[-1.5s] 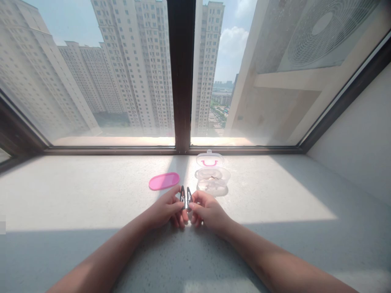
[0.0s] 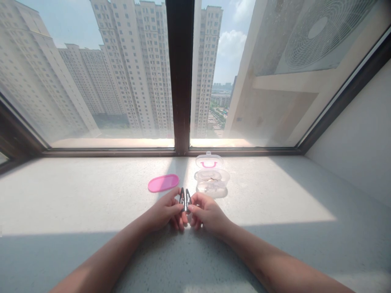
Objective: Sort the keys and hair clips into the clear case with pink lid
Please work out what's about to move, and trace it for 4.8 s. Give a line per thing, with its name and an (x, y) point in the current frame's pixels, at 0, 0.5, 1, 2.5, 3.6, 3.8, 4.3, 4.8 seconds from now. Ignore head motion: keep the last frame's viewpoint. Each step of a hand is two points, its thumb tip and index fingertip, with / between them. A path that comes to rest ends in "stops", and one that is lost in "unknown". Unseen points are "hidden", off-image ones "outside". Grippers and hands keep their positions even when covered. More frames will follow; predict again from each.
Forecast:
left hand: (189, 205)/(186, 203) (188, 204)/(186, 205) (186, 206)/(186, 204) (184, 213)/(184, 207) (187, 211)/(188, 207) stops
right hand: (187, 205)/(192, 207) (187, 206)/(192, 209) (187, 207)/(192, 209) (191, 212)/(193, 207) stops

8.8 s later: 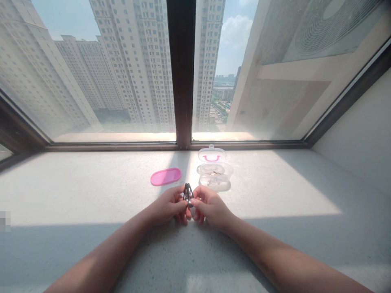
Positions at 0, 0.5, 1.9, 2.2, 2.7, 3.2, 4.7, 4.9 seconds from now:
black snap hair clip: (186, 193) (191, 195) (192, 200) (218, 163) (215, 174) (213, 174) hidden hidden
black snap hair clip: (190, 195) (191, 197) (193, 200) (219, 163) (216, 174) (214, 174) hidden hidden
clear plastic case with pink handle: (214, 173) (214, 173) (214, 173) (214, 173) (214, 173) (214, 173) (210, 176) (206, 176)
left hand: (193, 202)/(192, 201) (193, 202)/(193, 209) (193, 208)/(194, 213) (194, 211)/(196, 205) (191, 206)/(190, 205) (192, 207)/(190, 207) (168, 181)/(164, 173) (168, 175)/(163, 168)
right hand: (190, 199)/(195, 200) (190, 199)/(195, 205) (196, 192)/(199, 196) (225, 163)/(224, 165) (221, 171)/(221, 174) (218, 171)/(217, 173) (217, 173)/(221, 159) (212, 176)/(215, 161)

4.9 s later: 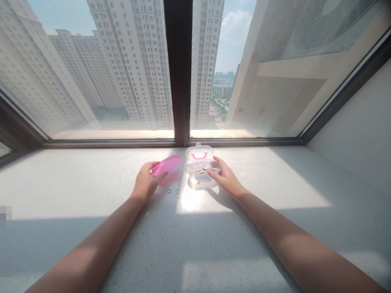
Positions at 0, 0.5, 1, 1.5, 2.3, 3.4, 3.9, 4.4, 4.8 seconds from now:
pink oval tray lid: (166, 167) (187, 172) (191, 175) (193, 175) (193, 176) (202, 167) stops
clear plastic case with pink handle: (202, 172) (193, 178) (191, 181) (191, 181) (192, 180) (202, 170) stops
left hand: (166, 171)/(161, 164) (183, 182)/(180, 166) (185, 185)/(187, 171) (181, 181)/(184, 172) (182, 185)/(184, 178) (172, 176)/(175, 173) (174, 179)/(176, 178) stops
right hand: (208, 171)/(212, 157) (199, 183)/(206, 159) (198, 183)/(198, 164) (201, 182)/(199, 165) (201, 184)/(199, 166) (211, 171)/(208, 156) (210, 171)/(205, 160) (212, 169)/(209, 155) (215, 167)/(209, 158)

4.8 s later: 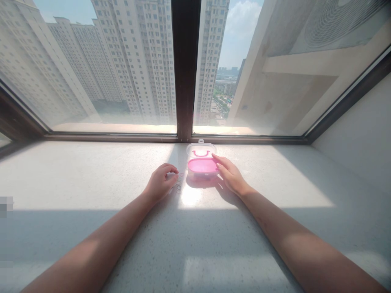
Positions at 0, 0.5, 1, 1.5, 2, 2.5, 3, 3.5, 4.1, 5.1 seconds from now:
small elastic hair tie: hidden hidden hidden (181, 176) (192, 189) (192, 189) stops
left hand: (176, 175)/(178, 175) (178, 178)/(181, 178) (177, 178)/(179, 179) (181, 174)/(181, 175) (192, 187)/(191, 186) (192, 188)/(188, 190) (192, 188)/(188, 191) (194, 190)/(190, 191) (194, 190)/(190, 193) (190, 188)/(188, 189)
right hand: (218, 164)/(212, 154) (204, 183)/(198, 180) (197, 196)/(197, 202) (197, 191)/(198, 193) (194, 192)/(197, 191) (193, 192)/(198, 191) (192, 192)/(197, 192) (191, 189)/(197, 190) (192, 190)/(197, 191) (193, 192)/(197, 191)

